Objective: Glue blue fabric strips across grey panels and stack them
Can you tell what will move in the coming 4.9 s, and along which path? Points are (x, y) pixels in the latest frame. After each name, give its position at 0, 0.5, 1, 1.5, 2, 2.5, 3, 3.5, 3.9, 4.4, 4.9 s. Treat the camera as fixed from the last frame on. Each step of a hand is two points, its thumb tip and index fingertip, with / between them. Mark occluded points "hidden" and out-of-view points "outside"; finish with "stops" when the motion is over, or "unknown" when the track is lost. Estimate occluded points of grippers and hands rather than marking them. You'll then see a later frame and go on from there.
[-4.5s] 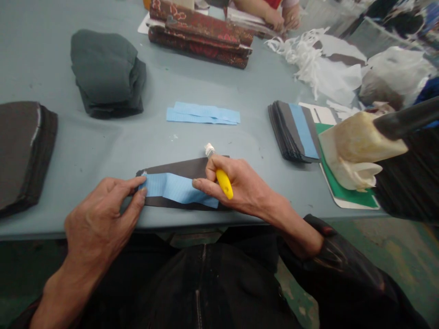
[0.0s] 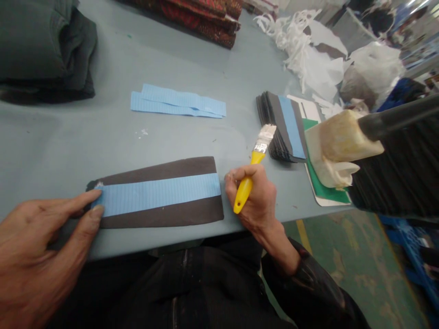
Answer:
yellow-handled glue brush: (254, 168) (236, 174) (236, 175) (230, 182) (219, 185) (234, 180) (245, 171) (224, 180) (225, 180) stops
right hand: (230, 177)/(234, 181) (207, 197)/(217, 189) (207, 197)/(218, 188) (212, 198)/(209, 201) (206, 197)/(200, 207) (212, 193)/(211, 200) (221, 186)/(223, 190) (209, 193)/(208, 200) stops

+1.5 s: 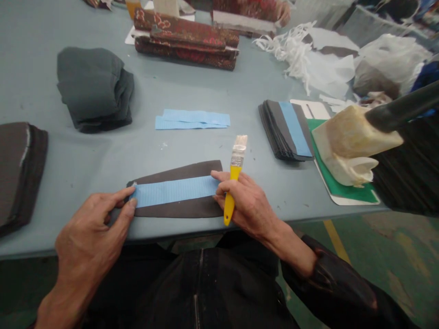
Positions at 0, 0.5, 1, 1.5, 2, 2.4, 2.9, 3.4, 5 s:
yellow-handled glue brush: (234, 179) (224, 182) (236, 176) (246, 169) (229, 178) (230, 178) (230, 178) (232, 177) (247, 186)
left hand: (131, 199)/(132, 189) (131, 201)/(134, 190) (130, 203)/(134, 191) (132, 203)/(135, 191) (127, 202)/(131, 192) (176, 210)/(168, 187) (178, 220)/(156, 186) (169, 219)/(156, 189) unknown
right hand: (219, 193)/(216, 196) (214, 193)/(209, 202) (219, 190)/(217, 195) (227, 184)/(229, 187) (216, 190)/(216, 196) (218, 190)/(215, 195) (217, 190)/(217, 196) (218, 191)/(216, 196) (230, 196)/(230, 194)

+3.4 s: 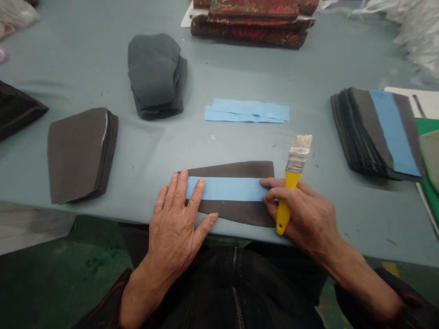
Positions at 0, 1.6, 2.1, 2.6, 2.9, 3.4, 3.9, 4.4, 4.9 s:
yellow-handled glue brush: (292, 184) (309, 197) (295, 210) (309, 214) stops
blue fabric strip: (227, 189) (225, 186) (228, 182) (231, 182) (235, 184) (230, 183) (230, 186) stops
tapered grey fabric panel: (228, 192) (229, 188) (232, 184) (234, 184) (237, 187) (231, 187) stops
right hand: (269, 196)/(267, 202) (285, 206)/(285, 203) (273, 213)/(273, 211) (286, 214)/(284, 220) stops

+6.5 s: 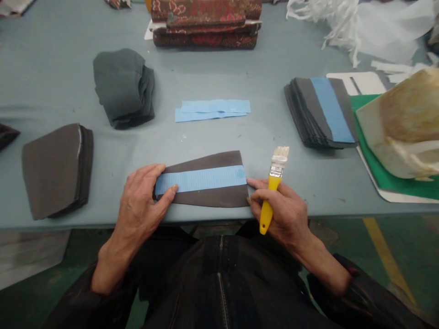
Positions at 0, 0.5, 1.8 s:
blue fabric strip: (201, 179) (201, 179) (198, 211)
tapered grey fabric panel: (202, 181) (203, 181) (200, 210)
left hand: (174, 185)/(166, 166) (174, 186)/(165, 166) (140, 235)/(136, 230)

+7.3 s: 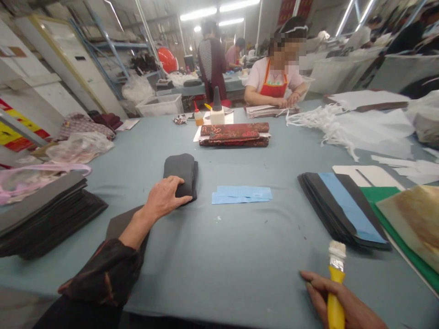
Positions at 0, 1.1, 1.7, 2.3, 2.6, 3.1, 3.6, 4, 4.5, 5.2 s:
yellow-handled glue brush: hidden (335, 286) (354, 297) (319, 280) (263, 254) (282, 268) (284, 258) (257, 249) (266, 249) (267, 250)
tapered grey fabric panel: (178, 172) (176, 170) (213, 199) (247, 260) (237, 259) (230, 253) (231, 256) (232, 258) (232, 258) (236, 257)
left hand: (189, 193)/(183, 185) (169, 169)/(167, 172) (204, 200)/(199, 195) (228, 288)/(236, 292) (214, 280)/(223, 283) (213, 267)/(219, 260) (225, 275)/(229, 264) (233, 268)/(230, 244) (229, 276)/(216, 241) (223, 251)/(215, 225)

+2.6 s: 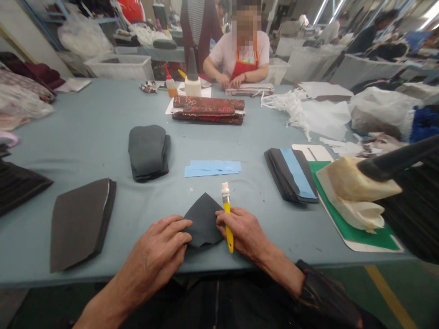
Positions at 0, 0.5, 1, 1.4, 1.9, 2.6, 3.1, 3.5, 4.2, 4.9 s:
yellow-handled glue brush: (228, 216) (242, 224) (243, 215) (224, 213) (231, 212) stops
left hand: (181, 240)/(190, 242) (181, 231)/(187, 224) (194, 237)/(198, 228) (202, 231)/(200, 212) (197, 238)/(185, 210) (192, 218)/(186, 198) (202, 213)/(191, 191) (204, 213)/(193, 191) (201, 210)/(187, 189) (166, 217)/(157, 203)
right hand: (222, 222)/(220, 228) (231, 230)/(229, 236) (228, 224)/(226, 224) (217, 224)/(210, 222) (224, 223)/(218, 219) stops

